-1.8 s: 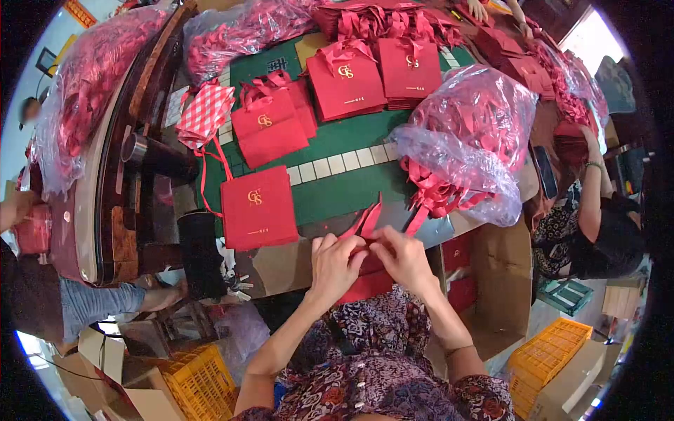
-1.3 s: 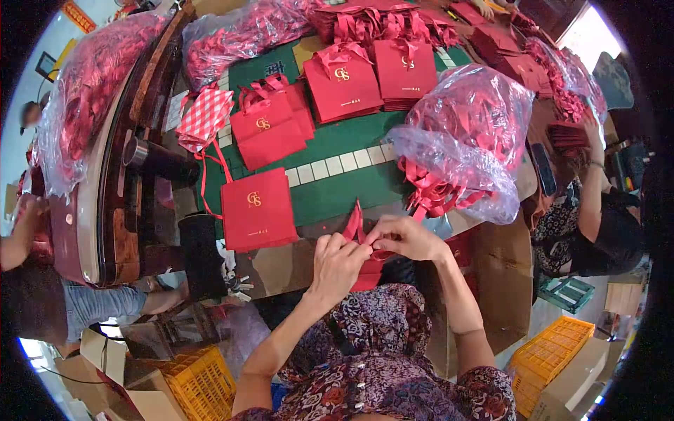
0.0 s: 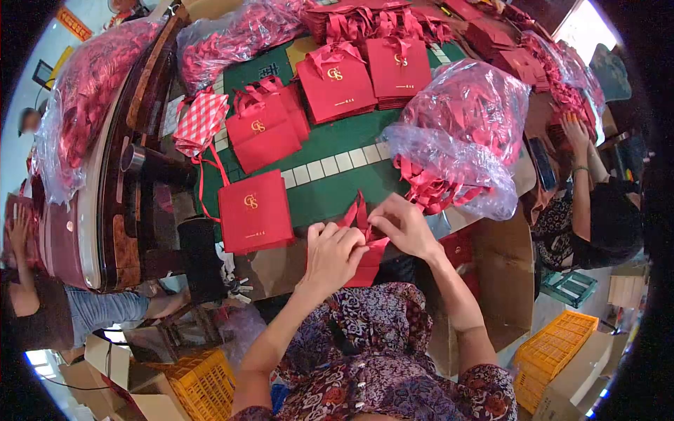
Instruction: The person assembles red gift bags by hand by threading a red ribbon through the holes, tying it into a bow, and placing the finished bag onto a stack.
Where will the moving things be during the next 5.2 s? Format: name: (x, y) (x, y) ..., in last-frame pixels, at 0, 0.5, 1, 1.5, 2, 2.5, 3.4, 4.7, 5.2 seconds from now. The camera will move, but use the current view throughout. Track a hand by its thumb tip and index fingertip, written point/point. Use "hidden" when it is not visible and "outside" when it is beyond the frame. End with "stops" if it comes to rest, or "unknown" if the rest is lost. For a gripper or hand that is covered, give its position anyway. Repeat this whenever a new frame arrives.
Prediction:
red gift bag with gold logo: (363, 261) (356, 252) (348, 265) (352, 244) (351, 244) (350, 244) (355, 256) (360, 261) (361, 263)
red ribbon: (409, 197) (409, 197) (364, 252) (366, 226) (371, 227) (380, 213) (385, 218) (382, 253) (385, 253)
left hand: (367, 249)/(359, 245) (355, 224)/(345, 220) (370, 275)/(358, 255) (345, 246)/(342, 243) (333, 247)/(336, 238) (338, 246)/(333, 238) (334, 233)/(334, 228) (348, 248)/(350, 244) (348, 249)/(354, 244)
right hand: (376, 221)/(376, 220) (387, 249)/(392, 247) (360, 231)/(360, 227) (384, 202)/(383, 198) (394, 213)/(398, 197) (350, 252)/(348, 243) (347, 240)/(356, 239) (356, 238)/(354, 237) (352, 237)/(349, 238)

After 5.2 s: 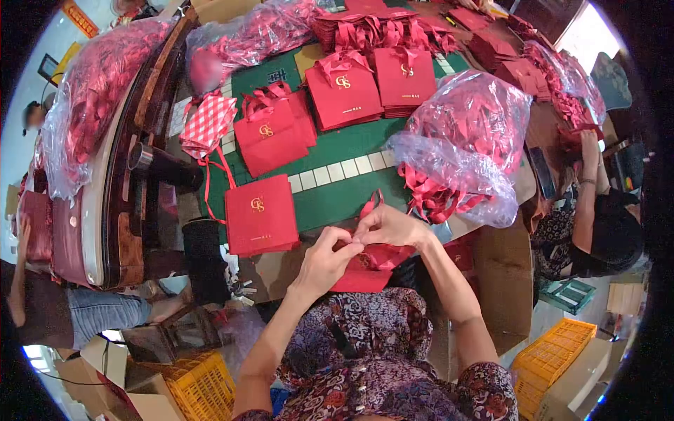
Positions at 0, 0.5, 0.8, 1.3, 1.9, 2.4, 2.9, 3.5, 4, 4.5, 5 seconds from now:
red gift bag with gold logo: (365, 267) (364, 267) (364, 267) (369, 264) (374, 264) (369, 245) (356, 281) (251, 141) (264, 146) stops
red ribbon: (390, 258) (385, 255) (382, 258) (377, 259) (373, 266) (391, 236) (364, 220) (233, 86) (250, 104) stops
red gift bag with gold logo: (260, 214) (260, 214) (260, 214) (260, 214) (260, 214) (260, 214) (260, 214) (260, 214) (260, 214) (268, 226) (344, 250)
red ribbon: hidden hidden hidden hidden hidden hidden hidden hidden hidden (422, 201) (399, 219)
left hand: (353, 253)/(360, 248) (346, 238)/(344, 231) (352, 227)/(342, 219) (355, 229)/(350, 224) (367, 241)/(362, 235) (358, 249)/(328, 209) (349, 294)/(329, 263) (238, 155)/(221, 139) (248, 165)/(221, 147) (266, 207)/(258, 193) (342, 225)/(334, 216)
right hand: (357, 242)/(354, 243) (372, 196)/(372, 199) (365, 229)/(375, 225) (379, 218)/(381, 216) (372, 230)/(371, 227) (395, 207)/(390, 209) (378, 182)/(372, 184) (373, 217)/(371, 210) (376, 217)/(372, 211) (424, 217)/(428, 212) (372, 259)/(375, 252)

